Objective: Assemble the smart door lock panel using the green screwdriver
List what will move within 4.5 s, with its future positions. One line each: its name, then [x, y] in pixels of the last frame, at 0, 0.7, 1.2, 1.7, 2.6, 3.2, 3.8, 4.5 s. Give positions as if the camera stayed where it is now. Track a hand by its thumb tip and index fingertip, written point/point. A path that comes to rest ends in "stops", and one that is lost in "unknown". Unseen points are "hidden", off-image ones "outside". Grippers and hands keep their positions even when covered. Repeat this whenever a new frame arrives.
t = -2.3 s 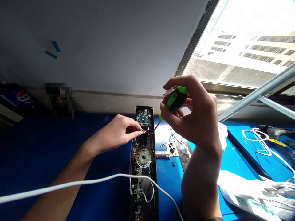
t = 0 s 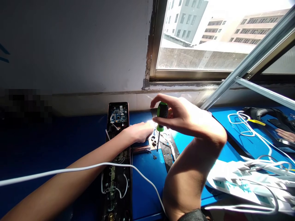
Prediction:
green and black screwdriver: [161, 120] [142, 112] [140, 127] [141, 149] [141, 164] stops
black plastic bracket: [118, 129] [118, 129] [118, 129] hidden hidden [118, 134] [119, 134] [165, 156]
right hand: [158, 120]/[154, 111] [140, 113]/[142, 111] [138, 128]/[138, 125] [136, 147]/[135, 138] [140, 157]/[138, 151] [121, 132]/[124, 135] [122, 140]/[124, 145] [166, 153]/[169, 158]

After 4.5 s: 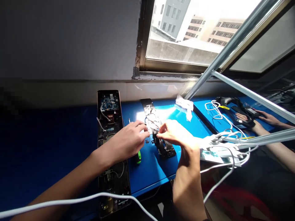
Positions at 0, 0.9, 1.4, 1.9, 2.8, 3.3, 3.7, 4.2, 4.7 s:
black plastic bracket: [156, 139] [150, 144] stops
small copper-coloured plate: [111, 117] [111, 117] [109, 117] [108, 118] [109, 114] [134, 111] [136, 118] [137, 120] hidden
left hand: [144, 137]/[147, 140] [140, 134]/[141, 137] [106, 115]/[112, 111] [95, 114]/[103, 118] [101, 108]/[108, 112] [123, 114]/[128, 116] [127, 120]/[133, 123] [128, 120]/[132, 122] [102, 107]/[105, 106]
right hand: [157, 136]/[160, 139] [155, 140]/[157, 143] [123, 118]/[123, 119] [113, 119]/[110, 121] [116, 117]/[111, 117] [137, 115]/[133, 114] [132, 122]/[134, 121] [131, 123]/[132, 119] [130, 128]/[132, 126]

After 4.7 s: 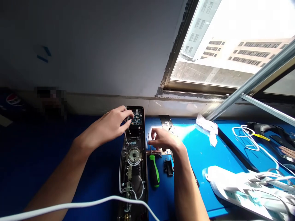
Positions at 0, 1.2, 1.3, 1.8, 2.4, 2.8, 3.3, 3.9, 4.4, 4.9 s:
green and black screwdriver: [153, 166] [152, 157] [152, 153] [136, 129] [136, 108] [151, 76] [138, 90] [137, 89] [139, 91] [137, 94]
left hand: [132, 121]/[133, 120] [121, 129]/[123, 124] [122, 127]/[125, 119] [135, 121]/[148, 121] [130, 109]/[135, 104] [129, 112]/[132, 105] [133, 127]/[136, 117] [134, 128]/[137, 119] stops
right hand: [150, 144]/[151, 141] [149, 139]/[146, 134] [148, 133]/[147, 128] [140, 105]/[143, 104] [134, 113]/[136, 107] [147, 82]/[159, 66] [133, 94]/[136, 82] [131, 93]/[134, 83] [124, 94]/[136, 90] [128, 93]/[130, 89]

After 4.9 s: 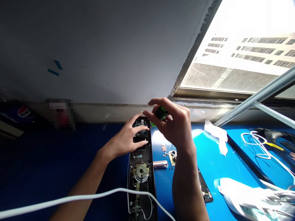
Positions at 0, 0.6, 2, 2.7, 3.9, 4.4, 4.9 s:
green and black screwdriver: [159, 115] [161, 115] [165, 114] [164, 114] [164, 113] [165, 112] [191, 111]
left hand: [148, 142]/[150, 130] [147, 142]/[149, 130] [149, 139]/[150, 128] [149, 139]/[149, 128] [147, 138]/[149, 129] [148, 137]/[149, 129] [148, 129]/[149, 129]
right hand: [147, 113]/[148, 108] [151, 113]/[152, 107] [159, 118]/[153, 100] [156, 118]/[155, 100] [160, 117]/[156, 101] [160, 114]/[157, 102] [184, 112]/[188, 98]

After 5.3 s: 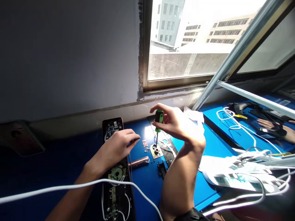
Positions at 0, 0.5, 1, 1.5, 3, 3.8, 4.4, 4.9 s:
green and black screwdriver: [159, 122] [172, 125] [154, 105] [100, 104] [89, 119] [90, 120] [88, 124] [90, 122]
left hand: [138, 140]/[142, 141] [143, 146]/[145, 152] [112, 127]/[115, 121] [99, 128]/[104, 124] [102, 134]/[109, 134] [100, 132]/[109, 130] stops
right hand: [155, 123]/[151, 114] [168, 126]/[164, 117] [150, 105]/[157, 86] [93, 110]/[92, 89] [77, 126]/[76, 110] [73, 123]/[80, 112] [89, 130]/[71, 122] [91, 128]/[73, 115]

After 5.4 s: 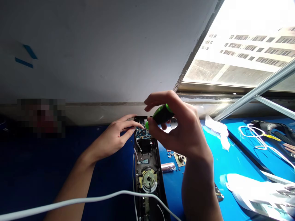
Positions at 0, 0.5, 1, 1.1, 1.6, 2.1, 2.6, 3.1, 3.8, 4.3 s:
green and black screwdriver: [159, 116] [160, 115] [160, 115] [161, 114] [163, 112] [190, 106] [207, 135] [210, 139] [208, 139] [209, 134]
left hand: [138, 128]/[143, 128] [137, 129]/[143, 128] [137, 128]/[143, 128] [137, 128]/[143, 128] [137, 128]/[143, 128] [145, 134]/[145, 135] [170, 151]/[168, 153] [173, 151]/[171, 158] [172, 150]/[171, 158] [165, 147]/[167, 135]
right hand: [151, 120]/[145, 108] [150, 123]/[146, 106] [153, 122]/[146, 99] [152, 121]/[147, 98] [157, 119]/[152, 98] [177, 115]/[184, 86] [205, 139]/[194, 125] [208, 140]/[199, 128] [207, 140]/[198, 129] [206, 136]/[198, 124]

